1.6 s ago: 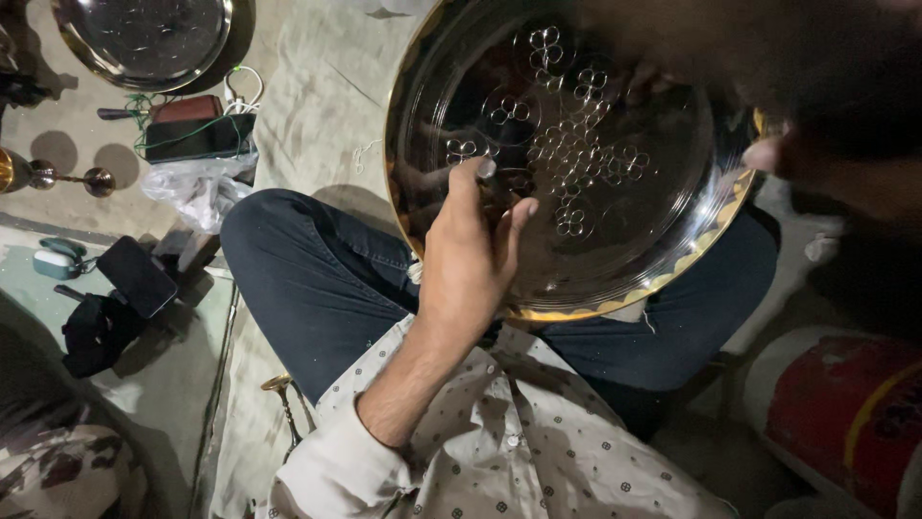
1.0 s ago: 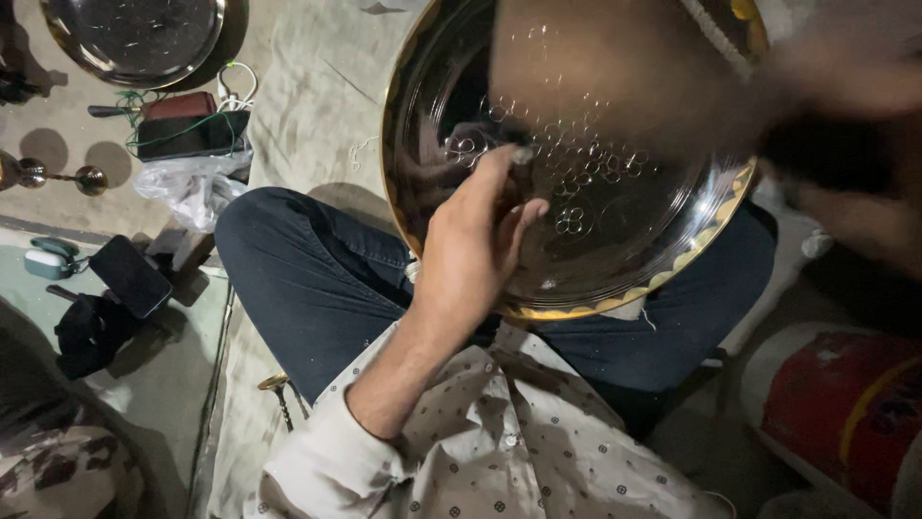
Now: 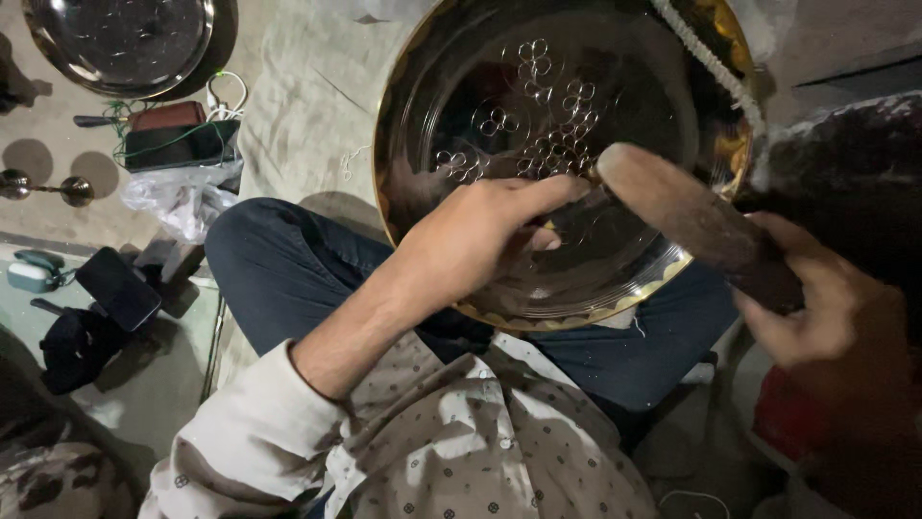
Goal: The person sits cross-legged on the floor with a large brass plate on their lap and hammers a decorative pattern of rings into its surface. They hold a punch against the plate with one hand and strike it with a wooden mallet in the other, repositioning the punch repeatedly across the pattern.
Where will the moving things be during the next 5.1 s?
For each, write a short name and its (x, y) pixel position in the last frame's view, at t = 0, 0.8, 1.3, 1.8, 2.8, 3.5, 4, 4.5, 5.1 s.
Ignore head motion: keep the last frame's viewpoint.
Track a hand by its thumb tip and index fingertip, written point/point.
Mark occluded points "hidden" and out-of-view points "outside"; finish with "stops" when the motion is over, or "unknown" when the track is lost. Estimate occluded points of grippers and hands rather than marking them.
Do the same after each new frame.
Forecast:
metal punch: (576, 187) (584, 221) (588, 222) (579, 186) (592, 219) (596, 266) (591, 269) (541, 138) (533, 192)
wooden mallet: (699, 223) (769, 253) (758, 284) (714, 266) (710, 281) (738, 358) (717, 356) (724, 320) (697, 261)
left hand: (556, 237)/(582, 184) (560, 254)/(597, 202) (561, 251)/(599, 206) (557, 243)/(580, 181) (567, 241)/(611, 202) (557, 270)/(613, 259) (551, 270)/(608, 262) (519, 182)/(528, 118) (539, 233)/(534, 170)
right hand: (741, 280)/(782, 236) (718, 321)/(743, 301) (709, 322)/(750, 282) (710, 329)/(750, 276) (699, 352)/(720, 315) (612, 384)/(681, 353) (611, 376)/(659, 348) (633, 369)/(687, 341) (639, 336)/(681, 297)

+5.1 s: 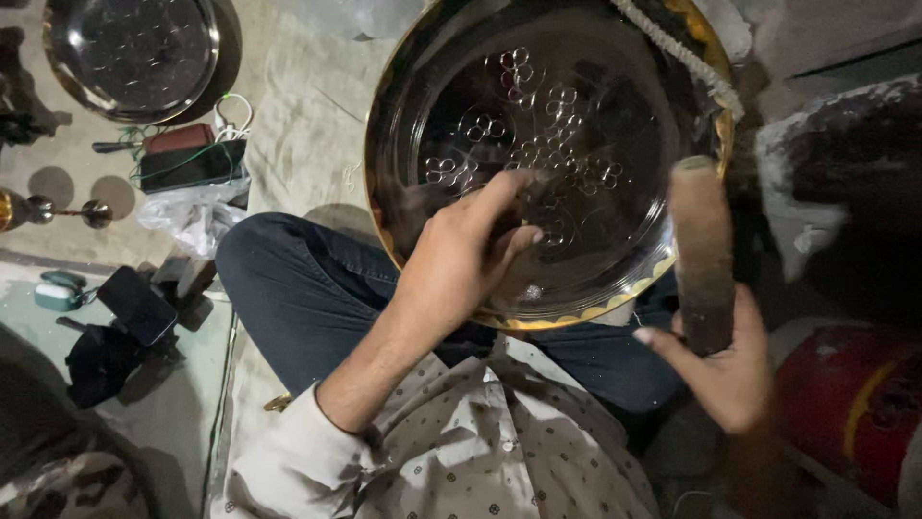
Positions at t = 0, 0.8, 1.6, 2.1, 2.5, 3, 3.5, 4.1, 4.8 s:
metal punch: (530, 195) (515, 190) (489, 208) (531, 200) (587, 219) (595, 269) (567, 190) (550, 196) (512, 206)
wooden mallet: (703, 257) (667, 148) (636, 87) (701, 138) (791, 202) (741, 328) (751, 294) (799, 164) (668, 161)
left hand: (539, 235)/(530, 173) (534, 224)/(522, 170) (525, 225)/(494, 198) (542, 234)/(549, 185) (547, 242)/(592, 203) (560, 278)/(614, 256) (565, 242)/(577, 179) (546, 234)/(551, 179) (527, 236)/(512, 204)
right hand: (648, 335)/(689, 293) (730, 206)/(761, 184) (740, 138)/(726, 90) (765, 211)/(755, 174) (730, 296)/(762, 248) (681, 358)/(732, 340) (674, 350)/(713, 337) (721, 250)/(752, 245) (763, 212)/(734, 157)

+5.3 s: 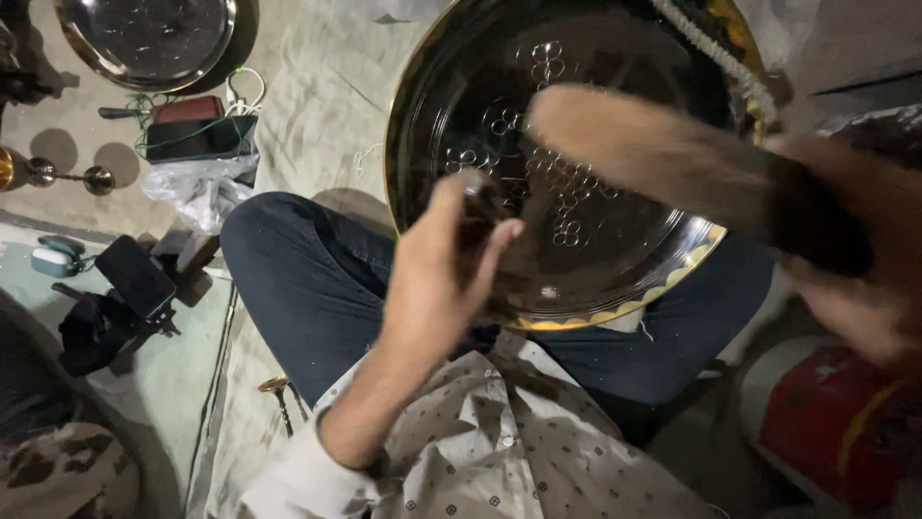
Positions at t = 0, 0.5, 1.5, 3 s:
metal punch: (483, 200) (484, 177) (631, 240) (587, 189)
wooden mallet: (699, 173) (750, 221) (712, 289) (718, 201)
left hand: (515, 225)/(484, 181) (504, 226)/(491, 152) (585, 259)/(637, 225) (574, 236)/(586, 186)
right hand: (770, 241)/(765, 158) (664, 280)/(731, 240) (665, 349)/(706, 319) (771, 282)/(820, 266)

